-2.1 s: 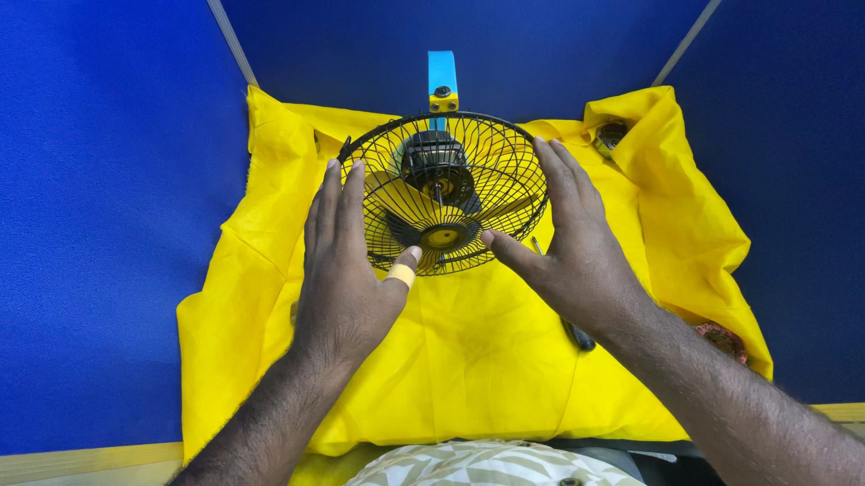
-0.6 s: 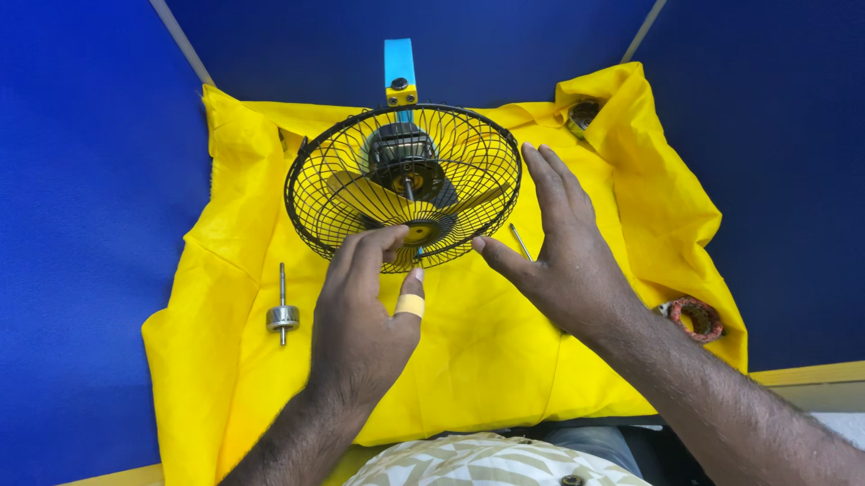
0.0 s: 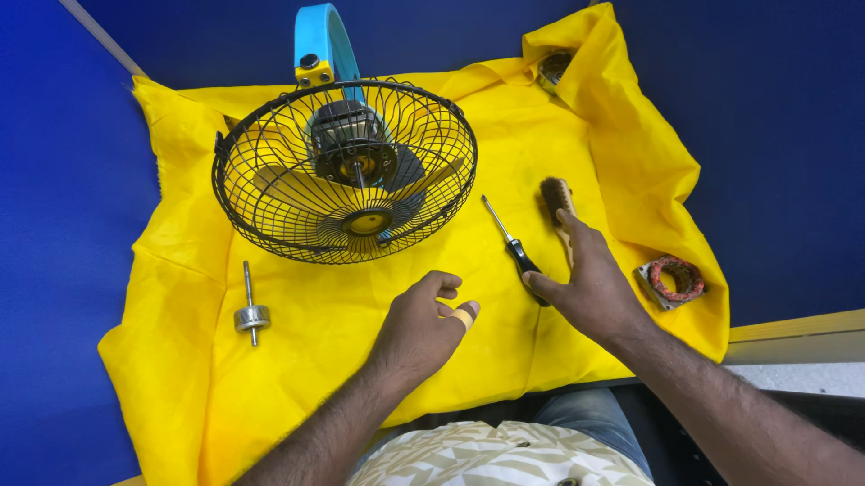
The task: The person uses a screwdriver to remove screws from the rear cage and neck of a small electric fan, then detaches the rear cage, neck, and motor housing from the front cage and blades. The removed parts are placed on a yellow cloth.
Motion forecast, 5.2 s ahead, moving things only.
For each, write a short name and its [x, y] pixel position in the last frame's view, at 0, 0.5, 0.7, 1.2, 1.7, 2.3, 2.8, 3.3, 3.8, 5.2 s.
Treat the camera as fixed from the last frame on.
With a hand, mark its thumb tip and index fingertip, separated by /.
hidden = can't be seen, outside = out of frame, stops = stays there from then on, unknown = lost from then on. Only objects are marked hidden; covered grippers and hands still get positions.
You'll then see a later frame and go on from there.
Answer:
small electric fan with black wire cage and blue neck: [347, 165] [347, 165] [347, 165] [347, 165] [347, 165] [347, 165] [370, 179] stops
black-handled screwdriver: [516, 251] [516, 251] [516, 251] [501, 242] hidden hidden hidden hidden hidden [295, 353]
left hand: [473, 310]/[453, 287] [474, 316]/[455, 297] [465, 317]/[446, 298] [450, 307]/[431, 289] [417, 245]/[404, 218] [296, 92]/[282, 8] [358, 98]/[359, 40] [355, 97]/[352, 28] [364, 107]/[349, 37] [368, 102]/[355, 33]
right hand: [528, 278]/[567, 212] [507, 291]/[533, 239] [507, 290]/[525, 240] [510, 272]/[510, 274] [509, 211]/[506, 202] [491, 221]/[494, 229] [500, 226]/[502, 233] [509, 245]/[510, 258] [504, 250]/[502, 262] [545, 212]/[513, 235]

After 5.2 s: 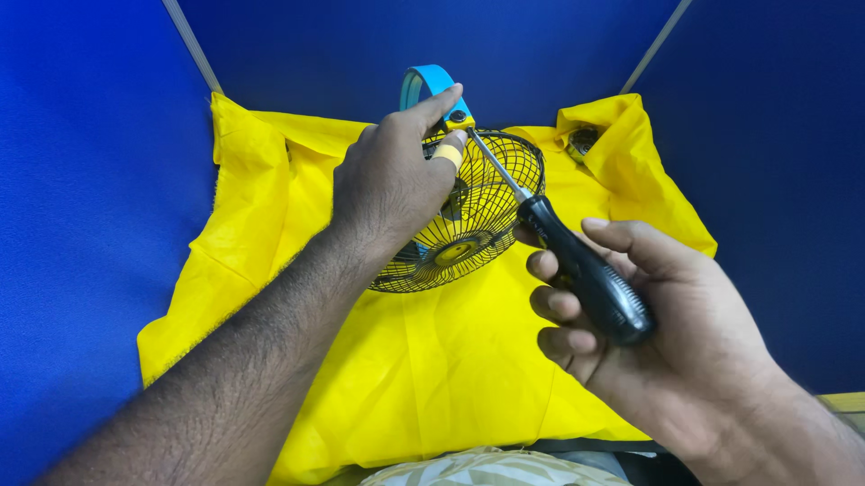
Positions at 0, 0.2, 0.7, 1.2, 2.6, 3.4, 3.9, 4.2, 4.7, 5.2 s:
black-handled screwdriver: [550, 229] [546, 228] [533, 238] [519, 244] [518, 246] [524, 249] [525, 245] [521, 249] stops
right hand: [605, 240]/[573, 259] [581, 232]/[552, 249] [568, 243]/[511, 257] [557, 254]/[519, 270] [545, 273]/[544, 282] [558, 242]/[526, 266] [535, 253]/[540, 261] [546, 251]/[507, 264] [555, 247]/[510, 266] [550, 238]/[512, 259]

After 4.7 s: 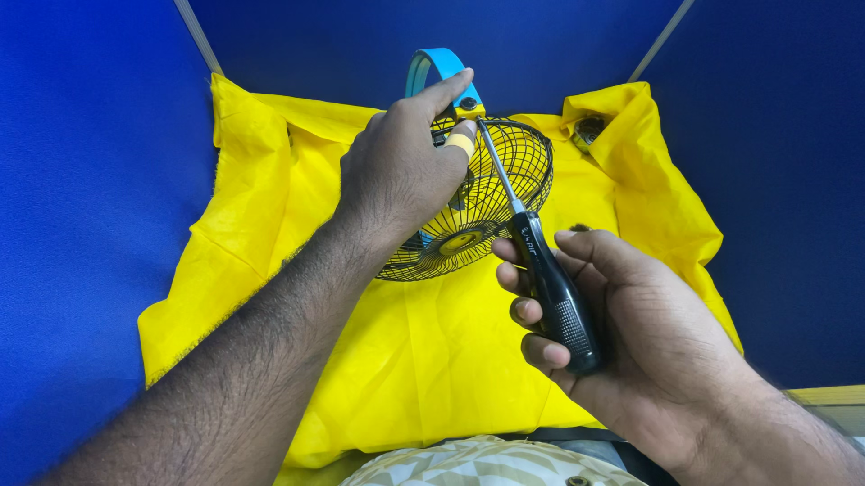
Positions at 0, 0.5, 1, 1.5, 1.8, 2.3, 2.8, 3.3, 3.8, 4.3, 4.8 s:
black-handled screwdriver: [532, 240] [531, 245] [529, 248] [524, 247] [512, 250] [513, 248] [516, 248] [515, 243] [520, 239] [518, 236] [505, 238]
right hand: [567, 239]/[519, 257] [563, 230]/[523, 250] [551, 228]/[521, 261] [531, 260]/[527, 259] [539, 264]/[510, 280] [545, 258]/[503, 272] [545, 254]/[500, 273] [546, 243]/[506, 261] [546, 247]/[514, 258] [545, 244]/[516, 257] [530, 245]/[496, 261]

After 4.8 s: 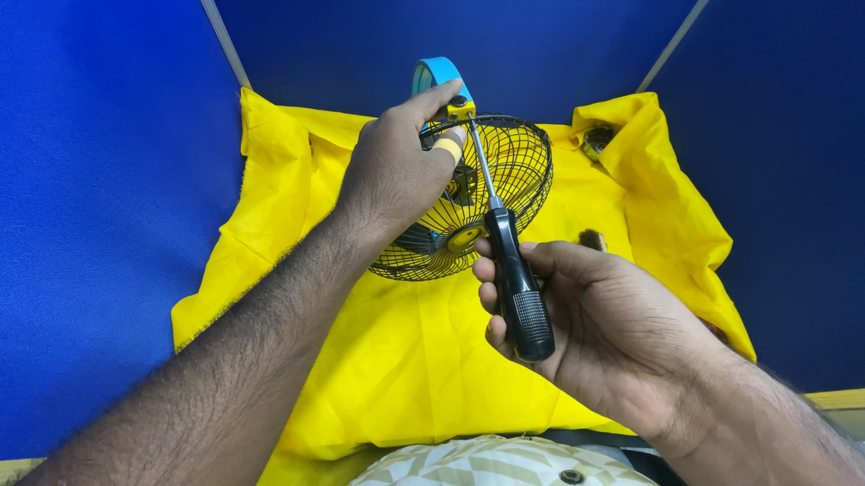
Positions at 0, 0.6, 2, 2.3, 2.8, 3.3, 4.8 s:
small electric fan with black wire cage and blue neck: [461, 188] [456, 188] [470, 189] [470, 187] [447, 166] [471, 169] [471, 169]
black-handled screwdriver: [504, 235] [508, 235] [557, 255] [585, 214] [547, 143] [590, 254] [512, 226]
small metal screw: hidden hidden hidden hidden [479, 129] [435, 143] hidden
left hand: [460, 130]/[456, 79] [443, 130]/[439, 83] [458, 129]/[446, 140] [457, 129]/[442, 147] [493, 152]/[466, 158] [461, 146]/[449, 150] [427, 118]/[420, 103]
right hand: [529, 242]/[496, 258] [529, 233]/[502, 248] [554, 261]/[552, 272] [553, 189]/[555, 215] [508, 117]/[492, 141] [556, 239]/[566, 248] [514, 239]/[497, 262]

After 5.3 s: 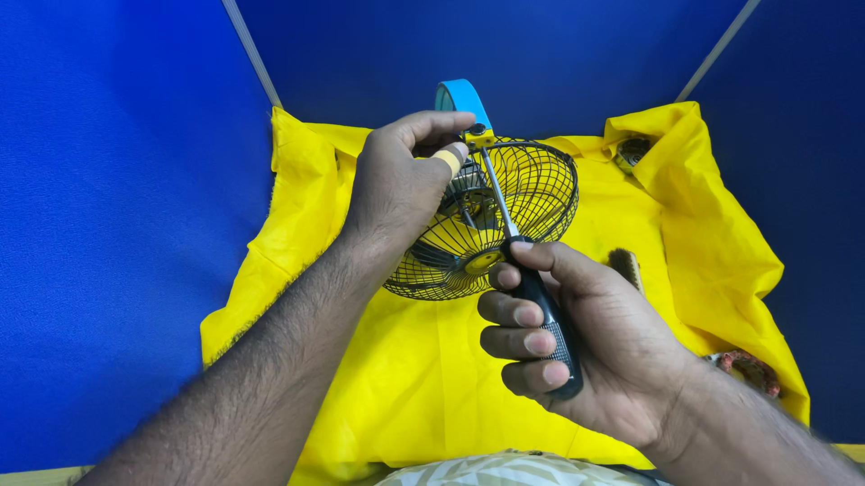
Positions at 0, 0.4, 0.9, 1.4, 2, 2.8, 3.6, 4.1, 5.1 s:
black-handled screwdriver: [522, 262] [512, 259] [512, 252] [511, 259] [503, 259] [506, 255] [493, 252] stops
left hand: [460, 146]/[471, 119] [459, 147]/[469, 123] [462, 148]/[470, 123] [470, 143]/[477, 119] [472, 140]/[480, 120] [448, 170]/[445, 175] [475, 213]/[493, 233] [478, 223]/[486, 226] [493, 232]/[490, 236]
right hand: [521, 249]/[522, 282] [511, 240]/[513, 277] [522, 229]/[529, 275] [529, 242]/[505, 272] [519, 247]/[474, 267] [507, 236]/[488, 249] [520, 285]/[487, 294] [521, 278]/[461, 300] [506, 283]/[487, 310]

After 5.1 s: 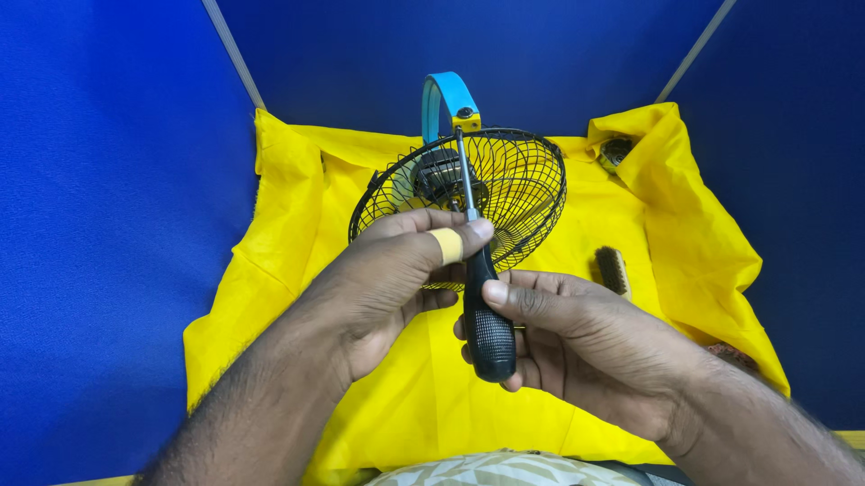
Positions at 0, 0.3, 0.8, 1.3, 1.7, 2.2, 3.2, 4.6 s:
small electric fan with black wire cage and blue neck: [458, 193] [458, 193] [458, 193] [458, 193] [458, 193] [458, 193] [477, 206] [483, 211]
black-handled screwdriver: [477, 251] [482, 249] [474, 255] [476, 255] [477, 254] [480, 257] [490, 262] [496, 282]
left hand: [478, 230]/[476, 234] [471, 238]/[471, 224] [482, 222]/[469, 226] [477, 224]/[478, 224] [464, 232]/[470, 218] [487, 223]/[476, 215] [487, 131]/[449, 136] [467, 154]/[441, 166]
right hand: [492, 281]/[475, 310] [502, 266]/[460, 294] [490, 286]/[479, 301] [498, 277]/[460, 292] [502, 270]/[447, 291] [494, 272]/[474, 296] [491, 281]/[484, 304] [469, 306]/[481, 319]

